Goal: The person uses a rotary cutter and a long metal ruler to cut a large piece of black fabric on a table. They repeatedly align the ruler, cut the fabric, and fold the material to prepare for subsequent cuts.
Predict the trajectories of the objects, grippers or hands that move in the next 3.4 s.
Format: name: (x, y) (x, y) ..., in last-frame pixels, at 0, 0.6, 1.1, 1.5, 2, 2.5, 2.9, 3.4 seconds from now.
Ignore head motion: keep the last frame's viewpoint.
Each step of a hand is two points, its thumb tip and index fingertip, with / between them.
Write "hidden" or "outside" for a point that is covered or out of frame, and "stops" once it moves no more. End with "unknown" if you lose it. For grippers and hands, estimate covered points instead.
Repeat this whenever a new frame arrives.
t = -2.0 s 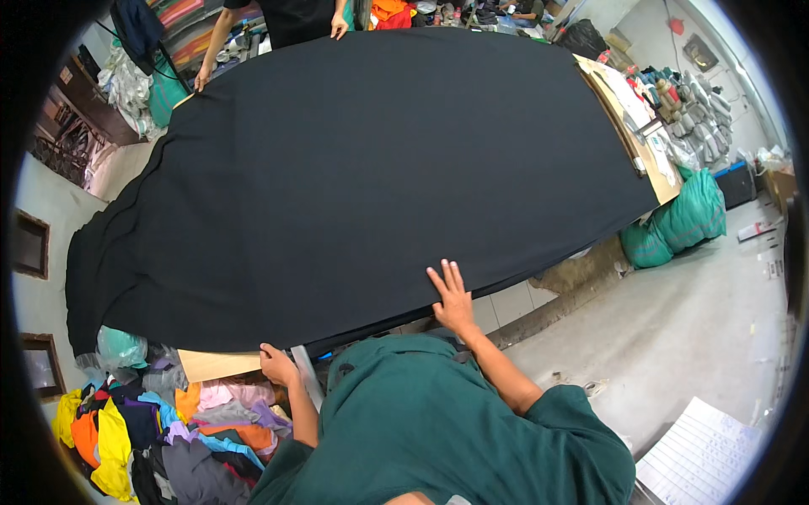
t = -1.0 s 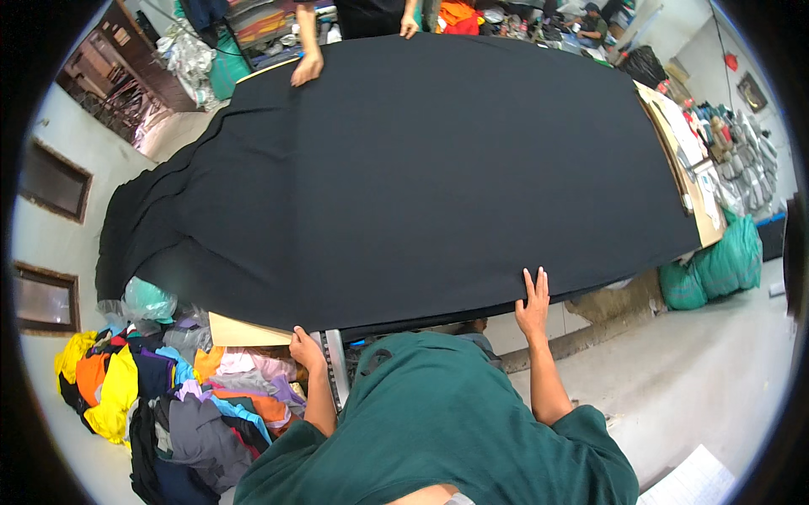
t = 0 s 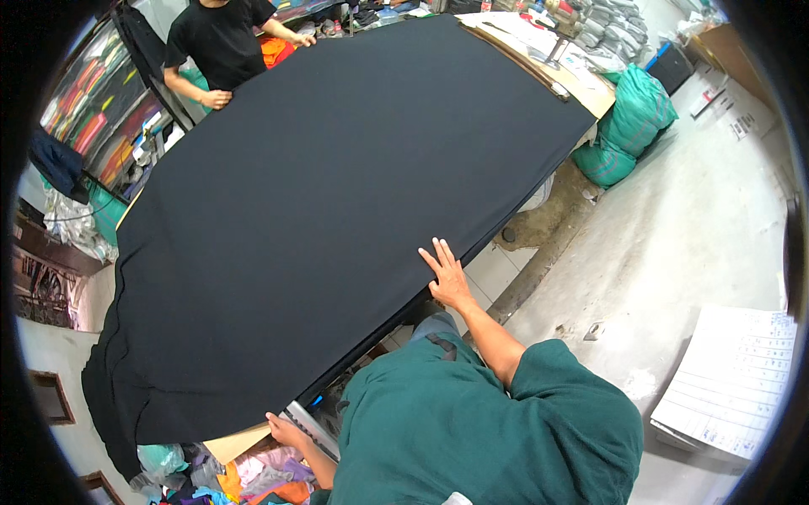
large black fabric sheet: (316, 221) (380, 180) stops
left hand: (266, 412)/(273, 412) (311, 349)/(293, 351) (384, 291)/(360, 285) (412, 299)/(389, 288) (298, 157)/(296, 144) (93, 77)/(100, 60) (80, 221)/(94, 195) (433, 240)/(429, 231)
right hand: (437, 281)/(421, 249) (516, 213)/(509, 184) (547, 184)/(536, 157) (546, 184)/(542, 167) (682, 383)/(655, 415) (682, 407)/(666, 439) (472, 196)/(452, 213) (497, 213)/(489, 218)

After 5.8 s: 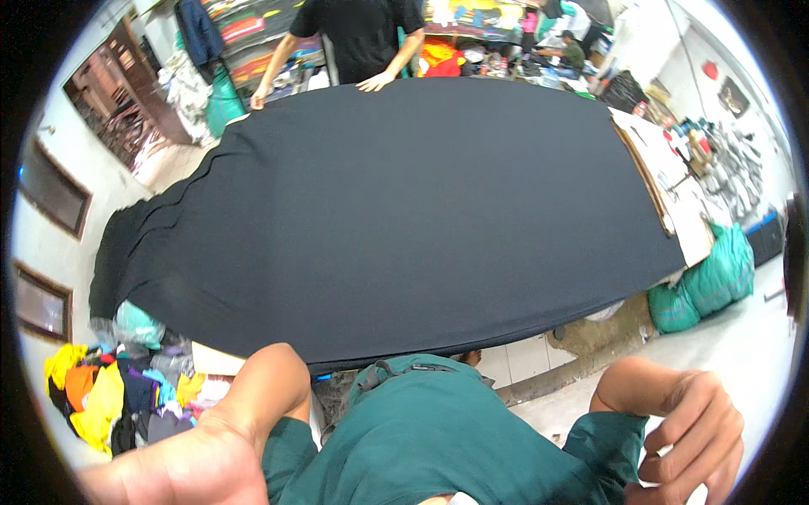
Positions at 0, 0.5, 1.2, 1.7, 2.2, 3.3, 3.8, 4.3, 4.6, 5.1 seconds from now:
electric rotary cutter: hidden hidden hidden hidden (263, 149) (236, 332) (231, 105) stops
long metal ruler rail: (320, 416) (320, 416) (320, 416) (320, 416) (320, 416) (320, 416) (320, 416) (278, 256) (270, 267) (265, 254)
right hand: outside (517, 292)/(510, 251) (487, 391)/(484, 391) (490, 373)/(487, 371) (481, 363)/(477, 360) (487, 363)/(489, 365) (476, 365)/(475, 368) (372, 323)/(363, 309) (328, 342)/(318, 320) (304, 352)/(291, 334)

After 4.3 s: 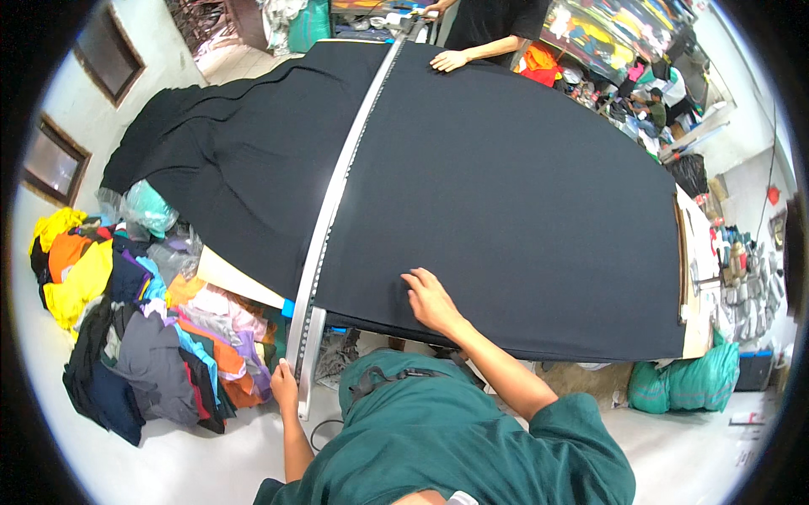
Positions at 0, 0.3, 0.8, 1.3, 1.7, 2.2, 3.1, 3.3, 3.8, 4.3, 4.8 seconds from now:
large black fabric sheet: (423, 196) (423, 196) (423, 196) (423, 196) (423, 196) (438, 194) (322, 170) (326, 164) (324, 168) (329, 157) (330, 159)
long metal ruler rail: (338, 189) (325, 199) (330, 184) (338, 180) (333, 195) (310, 346) stops
left hand: (280, 359)/(289, 370) (279, 360)/(290, 374) (264, 367)/(276, 385) (267, 362)/(278, 379) (269, 358)/(273, 363) (274, 272)/(263, 282) (406, 286)/(416, 300) (398, 283)/(408, 301) (400, 287)/(408, 306) (284, 241)/(292, 243) (264, 256)/(272, 261)
right hand: (412, 293)/(407, 276) (355, 295)/(354, 269) (324, 296)/(317, 272) (355, 251)/(358, 227) (363, 247)/(357, 227) (455, 298)/(451, 283) (421, 264)/(408, 259) (441, 272)/(438, 278) (412, 275)/(403, 280) (420, 276)/(432, 268) (425, 280)/(437, 270)

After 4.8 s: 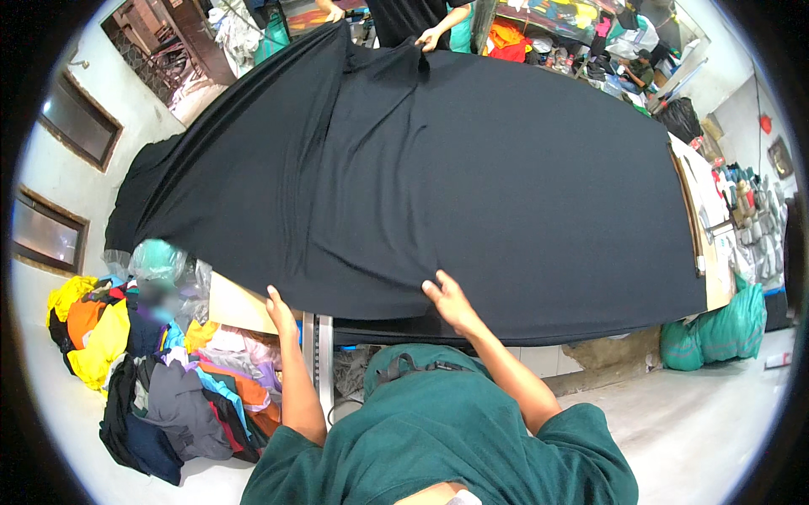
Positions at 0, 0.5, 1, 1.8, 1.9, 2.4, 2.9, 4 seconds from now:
large black fabric sheet: (310, 183) (327, 177) (326, 206) (320, 215) (320, 218) (317, 222) (319, 220) (265, 210)
left hand: (268, 285)/(278, 288) (266, 294)/(279, 294) (279, 303)/(291, 307) (277, 314)/(290, 320) (282, 318)/(295, 325) (287, 318)/(300, 329) (290, 317)/(300, 327) (312, 294)/(305, 287)
right hand: (424, 285)/(437, 271) (441, 289)/(454, 278) (438, 313)/(450, 301) (453, 306)/(460, 301) (451, 313)/(460, 312) (450, 321)/(461, 327) stops

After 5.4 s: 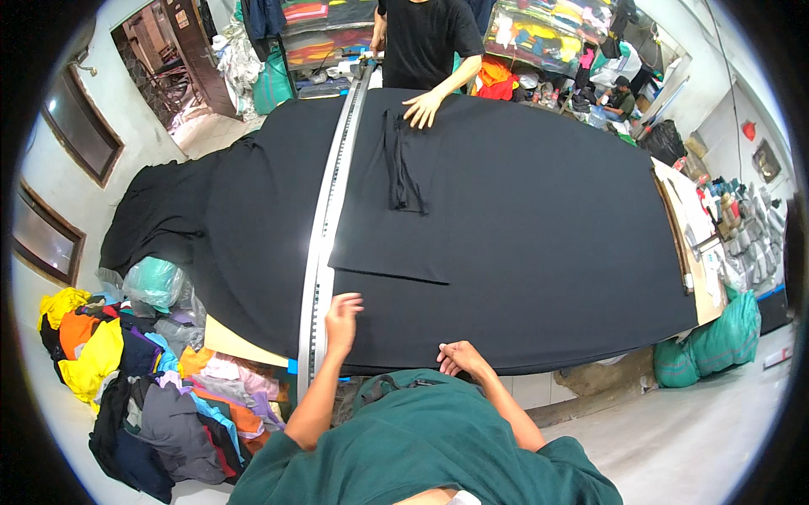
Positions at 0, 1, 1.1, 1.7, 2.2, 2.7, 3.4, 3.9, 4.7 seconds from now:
large black fabric sheet: (259, 221) (259, 221) (259, 221) (246, 222) (249, 218) (316, 183) (609, 248) (707, 257) (709, 252)
long metal ruler rail: (327, 215) (330, 215) (328, 216) (596, 385) stops
left hand: (349, 305)/(355, 298) (306, 314)/(297, 307) (306, 316)/(297, 308) (284, 344)/(260, 347) (278, 336)/(278, 330) (354, 272)/(359, 277) (596, 289)/(598, 293) (682, 291)/(681, 295) (668, 303)/(672, 306)
right hand: (442, 346)/(440, 361) (442, 342)/(439, 358) (443, 342)/(438, 358) (444, 341)/(439, 357) (442, 341)/(439, 357) (447, 358)/(442, 365) (612, 427)/(610, 424) (618, 399)/(614, 398) (675, 290)/(686, 277)

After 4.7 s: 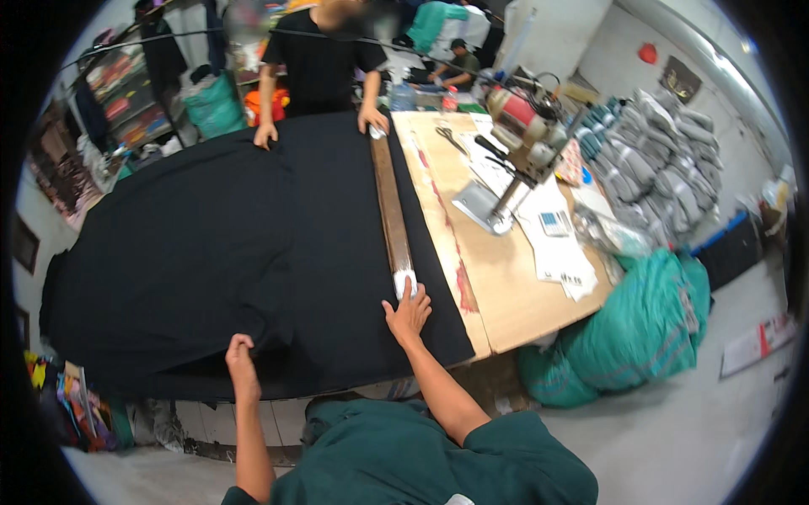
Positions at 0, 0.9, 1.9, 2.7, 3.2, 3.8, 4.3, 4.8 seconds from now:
large black fabric sheet: (183, 259) (217, 211) (194, 242) (287, 229) (256, 246) (257, 260) (272, 261) (269, 272)
long brown weight bar with taped ends: (392, 208) (436, 206) stops
left hand: (249, 345)/(252, 349) (298, 313)/(308, 321) (372, 321)/(389, 318) (248, 255)/(243, 243) (215, 338)/(209, 334) (204, 325)/(202, 314) (240, 380)/(242, 374) (229, 365)/(219, 361)
right hand: (390, 303)/(413, 277) (421, 280)/(413, 282) (375, 298)/(374, 294) (549, 262)/(542, 248) (441, 325)/(439, 321) (470, 300)/(466, 294) (465, 348)/(472, 350) (462, 343)/(464, 349)

